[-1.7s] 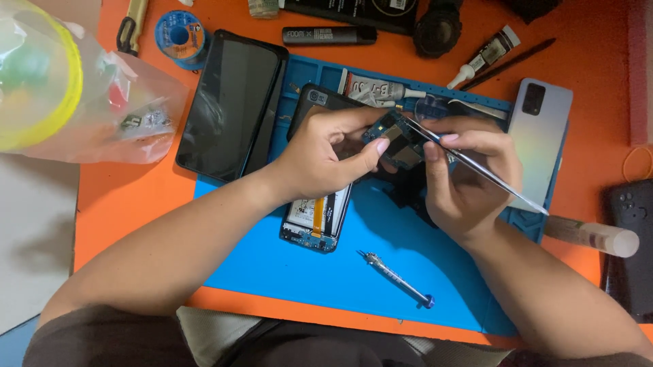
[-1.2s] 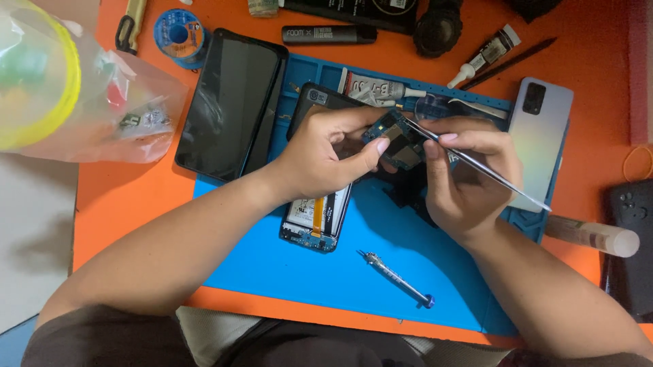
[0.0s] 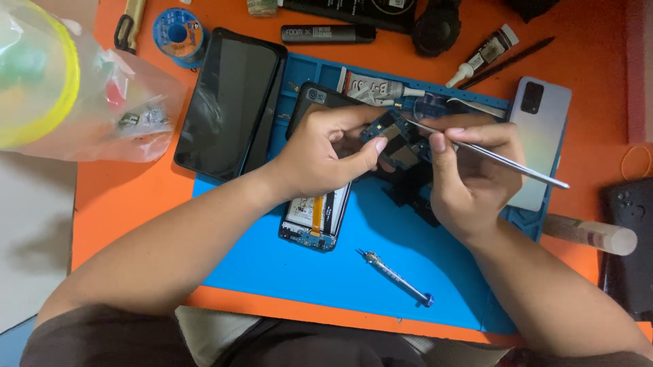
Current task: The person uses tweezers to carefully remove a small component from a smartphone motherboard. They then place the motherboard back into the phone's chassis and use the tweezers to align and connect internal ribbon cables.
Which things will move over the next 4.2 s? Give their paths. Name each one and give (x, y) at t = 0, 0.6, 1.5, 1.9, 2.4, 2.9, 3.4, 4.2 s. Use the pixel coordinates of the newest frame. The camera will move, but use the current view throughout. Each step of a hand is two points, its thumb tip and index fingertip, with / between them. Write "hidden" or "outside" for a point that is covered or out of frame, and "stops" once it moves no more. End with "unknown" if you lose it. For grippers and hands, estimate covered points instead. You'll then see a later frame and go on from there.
blue smartphone motherboard: (398, 141) (391, 132) (385, 142) stops
straight metal tweezers: (488, 154) (481, 163) (451, 171) (452, 172) (457, 172) (460, 170) (452, 173) (458, 170)
left hand: (385, 147)/(403, 119) (388, 143)/(385, 127) (389, 148)/(401, 122) stops
right hand: (435, 135)/(453, 134) (435, 138)/(454, 135) (406, 145)/(424, 146) (407, 146)/(425, 147) (412, 150)/(430, 151) (413, 145)/(431, 149) (408, 148)/(428, 148) (413, 144)/(430, 148)

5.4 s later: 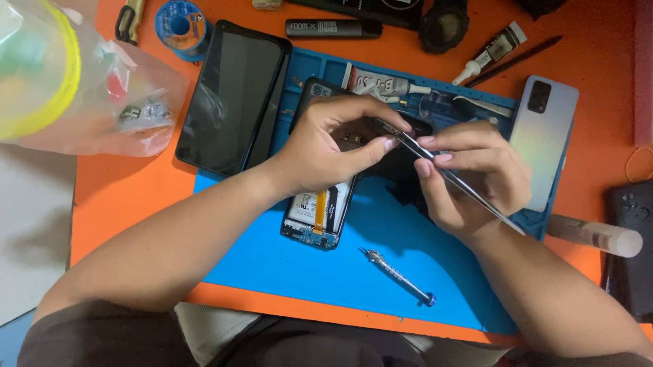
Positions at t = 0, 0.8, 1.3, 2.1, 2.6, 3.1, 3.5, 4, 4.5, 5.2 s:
blue smartphone motherboard: (393, 135) (393, 134) (392, 131) (370, 131) (369, 135) (369, 136) (366, 132) stops
straight metal tweezers: (459, 181) (463, 182) (466, 179) (474, 179) (459, 177) (460, 178) (455, 181) stops
left hand: (394, 143)/(408, 127) (393, 144)/(406, 125) (395, 144)/(403, 125) (387, 132)/(375, 118) (390, 138)/(379, 124) (390, 139)/(379, 125) (385, 130)/(377, 118) (385, 127)/(377, 117) (386, 130)/(376, 119) (384, 133)/(377, 120)
right hand: (421, 159)/(439, 161) (427, 155)/(445, 160) (427, 152)/(445, 154) (439, 153)/(457, 152) (418, 148)/(436, 150) (418, 149)/(437, 152) (414, 152)/(435, 155) stops

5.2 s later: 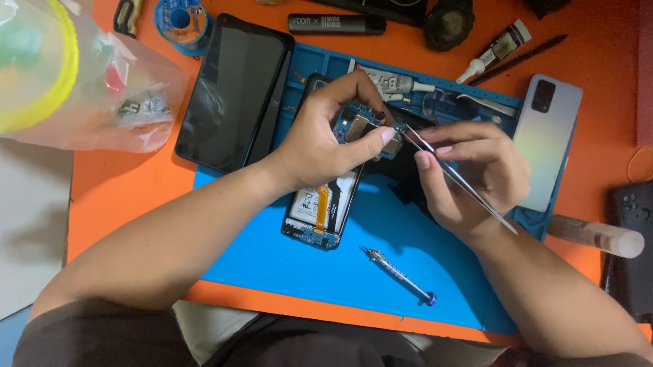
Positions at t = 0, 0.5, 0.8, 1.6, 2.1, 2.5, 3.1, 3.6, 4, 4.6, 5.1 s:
straight metal tweezers: (459, 180) (456, 183) (456, 184) (462, 183) (454, 183) (449, 183) (445, 186) (447, 187) (447, 186) (449, 185) (454, 181)
left hand: (389, 130)/(382, 117) (389, 132)/(384, 123) (390, 131)/(384, 123) (390, 133)/(384, 123) (389, 130)/(383, 120) (389, 129)/(381, 119) (390, 131)/(384, 120) (391, 133)/(382, 123) (388, 130)/(380, 122) (388, 131)/(377, 124) (394, 143)/(382, 130)
right hand: (418, 150)/(441, 152) (419, 153)/(439, 154) (418, 156)/(439, 155) (422, 152)/(441, 156) (415, 153)/(437, 155) (414, 153)/(435, 156) (413, 158)/(432, 158) (415, 159)/(430, 159) (408, 155)/(430, 158) (404, 157)/(427, 154) (417, 147)/(435, 149)

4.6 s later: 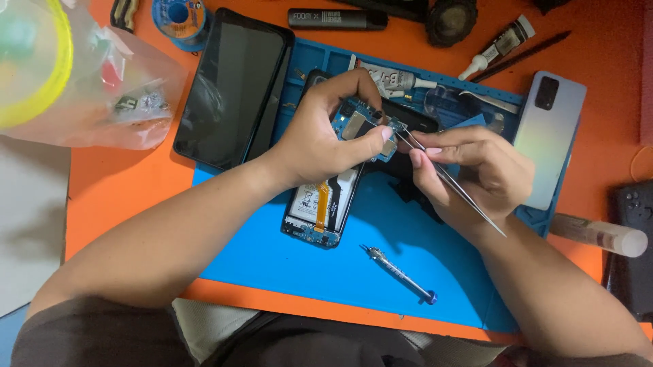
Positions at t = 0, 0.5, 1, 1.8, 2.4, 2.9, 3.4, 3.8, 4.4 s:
left hand: (389, 127)/(379, 121) (395, 140)/(383, 127) (390, 126)/(380, 117) stops
right hand: (405, 154)/(429, 152) (418, 145)/(436, 146) (414, 152)/(430, 155) (415, 153)/(429, 155) (408, 153)/(425, 154) (408, 155)/(424, 156) (412, 152)/(430, 153) (412, 153)/(426, 152) (408, 150)/(426, 155)

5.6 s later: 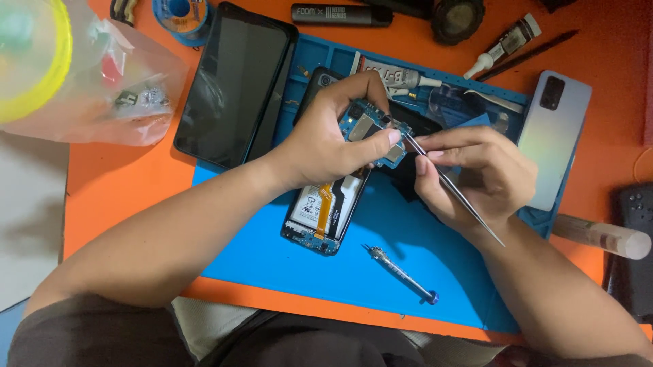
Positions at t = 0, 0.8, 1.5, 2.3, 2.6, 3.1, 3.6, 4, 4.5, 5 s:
straight metal tweezers: (454, 190) (453, 192) (482, 155) (467, 179) (461, 184) (464, 180) (466, 179) (463, 184) (466, 178) (470, 177)
right hand: (413, 157)/(431, 158) (415, 163)/(432, 160) (453, 130)/(455, 131) (427, 153)/(441, 152) (423, 157)/(439, 156) (423, 155)/(438, 151) (424, 153)/(441, 151) (426, 157)/(444, 157) (428, 156)/(445, 152) (434, 157)/(448, 151)

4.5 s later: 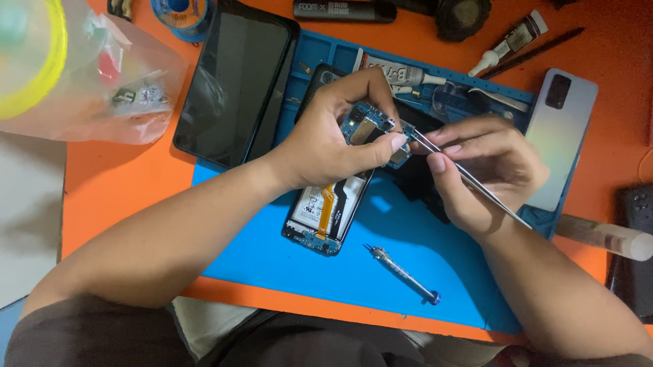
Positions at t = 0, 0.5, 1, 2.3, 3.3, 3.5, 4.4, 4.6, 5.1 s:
blue smartphone motherboard: (377, 134) (377, 134) (376, 134) (393, 127) (392, 126) (392, 126) (390, 114) (385, 115) (383, 120)
straight metal tweezers: (470, 178) (475, 177) (476, 174) (476, 192) (479, 188) (479, 188) (499, 163) (484, 155) (481, 168)
left hand: (401, 136)/(393, 125) (401, 136)/(392, 127) (402, 136)/(393, 125) (406, 148)/(418, 130) (406, 147)/(415, 130) (406, 147)/(417, 130) (407, 116)/(407, 102) (402, 110)/(397, 103) (404, 118)/(398, 111)
right hand: (432, 155)/(450, 152) (439, 156)/(453, 150) (437, 151)/(452, 150) (439, 174)/(460, 171) (440, 170)/(462, 169) (438, 168)/(460, 170) (481, 137)/(492, 135) (467, 133)/(482, 132) (448, 143)/(464, 141)

